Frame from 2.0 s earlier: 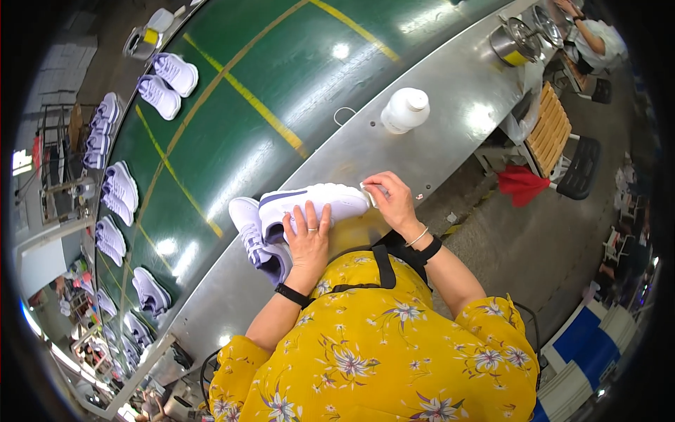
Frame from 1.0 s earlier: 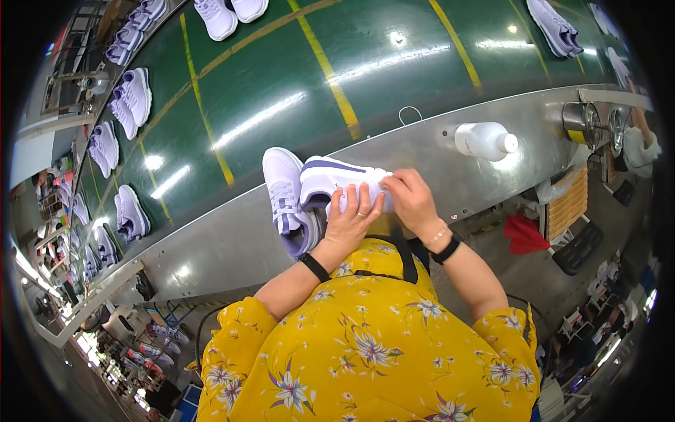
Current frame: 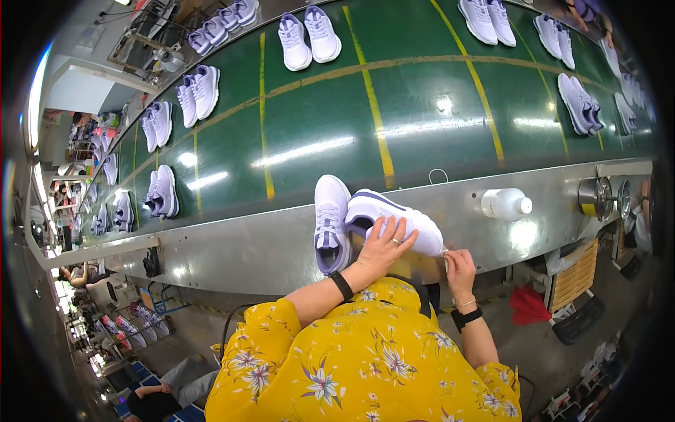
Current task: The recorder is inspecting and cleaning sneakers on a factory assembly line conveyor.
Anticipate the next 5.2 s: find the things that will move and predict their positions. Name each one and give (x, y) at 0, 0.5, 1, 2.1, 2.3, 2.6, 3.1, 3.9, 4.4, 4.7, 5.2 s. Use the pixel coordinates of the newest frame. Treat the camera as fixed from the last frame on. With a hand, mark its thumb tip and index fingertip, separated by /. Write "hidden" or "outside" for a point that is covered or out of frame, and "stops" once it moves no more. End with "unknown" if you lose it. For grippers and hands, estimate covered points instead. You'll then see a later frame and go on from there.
lavender sneaker: (394, 219) (304, 173) (297, 221) stops
lavender sneaker: (331, 223) (331, 223) (331, 223) (365, 208) stops
small white cloth: (446, 254) (427, 242) (403, 226) (377, 185) (367, 179) (368, 179) (387, 188) (385, 184) (378, 182) (367, 180) (382, 185)
left hand: (396, 246)/(417, 230) (311, 204)/(279, 161) (342, 230)/(315, 200) (380, 252)/(360, 216) (384, 251)/(368, 216) (385, 250)/(374, 217) (385, 247)/(375, 219) stops
right hand: (448, 256)/(449, 253) (429, 235)/(429, 232) (404, 217)/(403, 214) (377, 180)/(375, 178) (374, 179)/(371, 176) (376, 181)/(372, 177) (383, 184)/(380, 181) (380, 182)/(378, 179) (375, 180)/(372, 176) (372, 183)/(368, 178) (381, 183)/(378, 178)

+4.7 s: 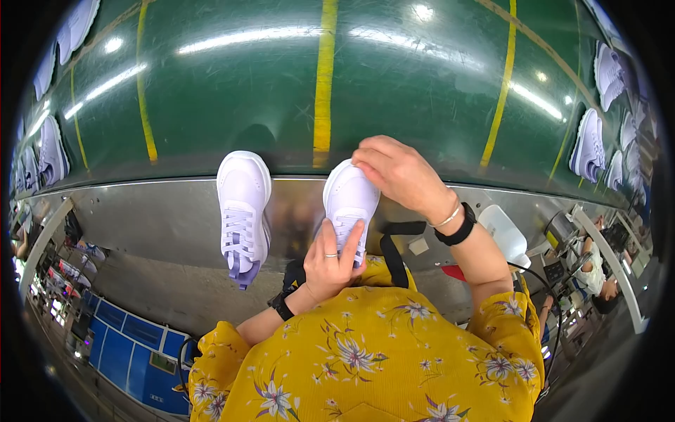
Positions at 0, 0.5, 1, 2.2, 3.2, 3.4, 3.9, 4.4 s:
lavender sneaker: (350, 208) (350, 209) (314, 214) (306, 205) (315, 208) (313, 206) (314, 200) (316, 207)
small white cloth: (356, 165) (378, 175) hidden hidden hidden hidden hidden (345, 230)
left hand: (357, 249)/(358, 223) (357, 251)/(358, 224) (327, 249)/(320, 217) (302, 232)/(296, 194) (314, 231)/(301, 194) (313, 230)/(301, 193) (309, 227)/(297, 190) (311, 234)/(300, 196)
right hand: (364, 171)/(360, 162) (376, 170)/(373, 162) (323, 166)/(320, 162) (344, 165)/(342, 160) (341, 175)/(343, 169) (337, 195)/(338, 190) (334, 197)/(336, 194) (353, 228)/(352, 226)

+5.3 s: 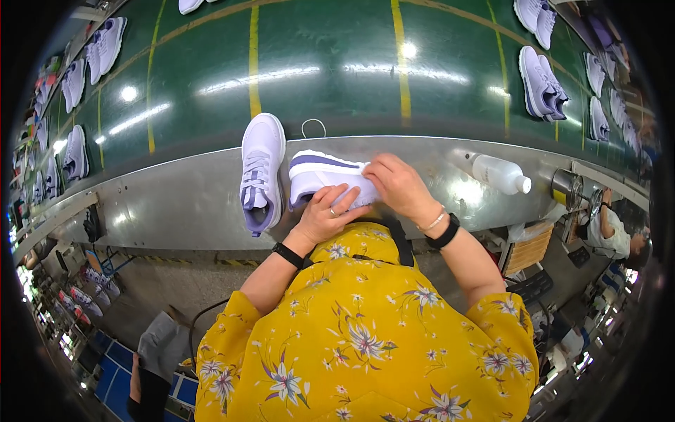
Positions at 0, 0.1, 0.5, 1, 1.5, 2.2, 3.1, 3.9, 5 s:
lavender sneaker: (262, 171) (262, 171) (262, 171) (262, 171) (262, 171) (273, 193) (276, 220) (285, 218) (304, 221)
lavender sneaker: (332, 178) (338, 179) (339, 179) (348, 177) (338, 161) (343, 174) stops
small white cloth: (366, 167) (384, 169) (400, 182) (418, 199) (417, 155) hidden (323, 181) (326, 192) hidden
left hand: (348, 210)/(368, 207) (349, 211)/(367, 208) (353, 212)/(370, 209) (354, 206)/(373, 203) (343, 180)/(326, 152) (270, 195)/(244, 152) (282, 222)/(260, 181) (289, 221)/(269, 180) (306, 220)/(285, 178)
right hand: (374, 177)/(372, 174) (386, 181)/(384, 177) (384, 185)/(381, 182) (407, 180)/(405, 177) (410, 163)/(409, 161) (338, 128)/(335, 123) (304, 186)/(300, 182) (315, 196)/(309, 191) (332, 231)/(326, 228)

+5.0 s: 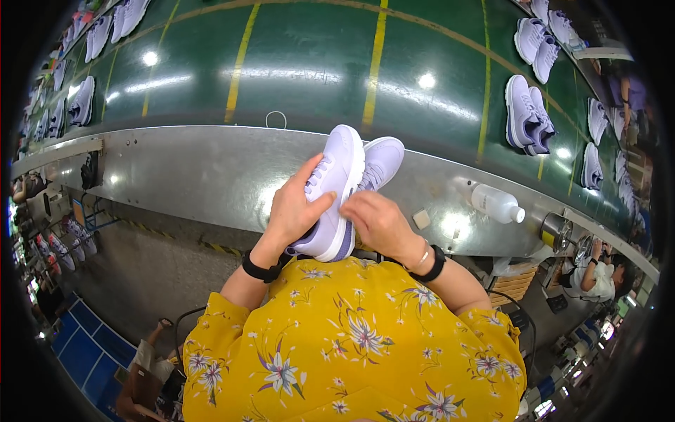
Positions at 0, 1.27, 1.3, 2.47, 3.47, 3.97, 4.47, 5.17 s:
lavender sneaker: (332, 194) (303, 138) (305, 138) (320, 99) (247, 52) stops
lavender sneaker: (378, 167) (378, 167) (378, 167) (355, 128) (286, 47) stops
lavender sneaker: (521, 113) (521, 113) (521, 113) (521, 113) (482, 95) (349, 151) (335, 150) (349, 167)
lavender sneaker: (540, 120) (540, 120) (540, 120) (540, 120) (516, 118) (413, 167) (394, 170) (412, 177)
small white cloth: hidden (427, 215) (427, 214) (461, 200) stops
left hand: (332, 195)/(319, 156) (306, 166)/(301, 119) (305, 164)/(302, 119) (312, 146)/(324, 117) (348, 127)/(355, 108) (325, 168)/(313, 147) (333, 179)/(312, 143) (339, 202)/(328, 159)
right hand: (354, 209)/(350, 204) (430, 203)/(430, 199) (430, 204)/(431, 200) (443, 140)/(443, 132) (487, 120)/(493, 127) (363, 199)/(371, 192) (389, 187)/(402, 163) (412, 193)/(411, 170)

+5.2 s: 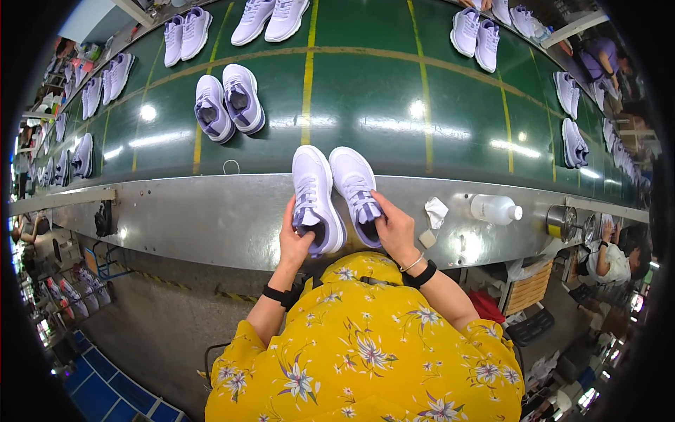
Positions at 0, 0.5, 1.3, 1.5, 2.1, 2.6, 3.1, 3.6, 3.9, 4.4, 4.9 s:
lavender sneaker: (359, 195) (369, 183) (386, 202) (389, 199) (391, 192) (388, 190) (390, 190) (393, 191) (397, 192) (396, 200) (396, 199)
small white cloth: (436, 212) (436, 212) (440, 207) (439, 206) (407, 166) (397, 164) (405, 175) (404, 168) (408, 186) (421, 200) (408, 185)
left hand: (312, 234)/(296, 195) (312, 224)/(294, 193) (373, 231)/(381, 213) (373, 231)/(383, 218) (374, 227)/(384, 217) (376, 228)/(385, 217) (377, 227)/(387, 218) (379, 226)/(389, 217) (385, 225)/(392, 213) (379, 214)/(377, 198) (380, 213)/(379, 199)
right hand: (381, 215)/(374, 192) (396, 212)/(386, 196) (432, 217)/(440, 205) (430, 214)/(440, 200) (398, 177)/(398, 169) (392, 178)/(390, 172) (397, 184)/(397, 178) (395, 179)/(395, 174) (401, 192)/(399, 189) (419, 197)/(408, 195) (402, 183)/(401, 178)

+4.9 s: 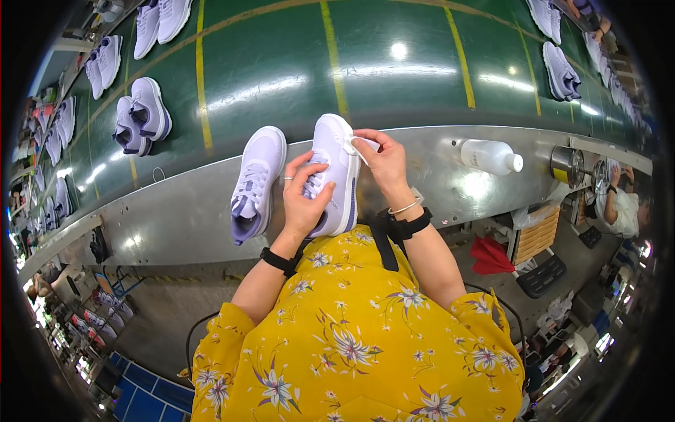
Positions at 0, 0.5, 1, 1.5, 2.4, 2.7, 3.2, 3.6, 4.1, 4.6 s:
lavender sneaker: (333, 174) (334, 172) (335, 173) (336, 173) (336, 172) (337, 172) (343, 171) (349, 167) (344, 184) (340, 183)
small white cloth: (356, 147) (357, 152) (353, 145) (353, 165) (353, 166) (354, 160) (326, 110) (408, 146) (390, 178) (376, 176)
left hand: (331, 186)/(325, 169) (335, 188)/(331, 173) (336, 190)/(335, 179) (336, 190)/(334, 178) (335, 188)/(334, 177) (337, 187)/(336, 176) (345, 188)/(325, 150) (344, 193)/(360, 167) (350, 208)/(367, 200) (356, 209)/(373, 201)
right hand: (354, 142)/(354, 136) (356, 157)/(358, 149) (356, 147)/(356, 143) (358, 162)/(357, 157) (359, 165)/(357, 161) (357, 158)/(356, 154) (326, 108)/(328, 107) (408, 147)/(405, 146) (393, 179)/(393, 174) (379, 180)/(377, 178)

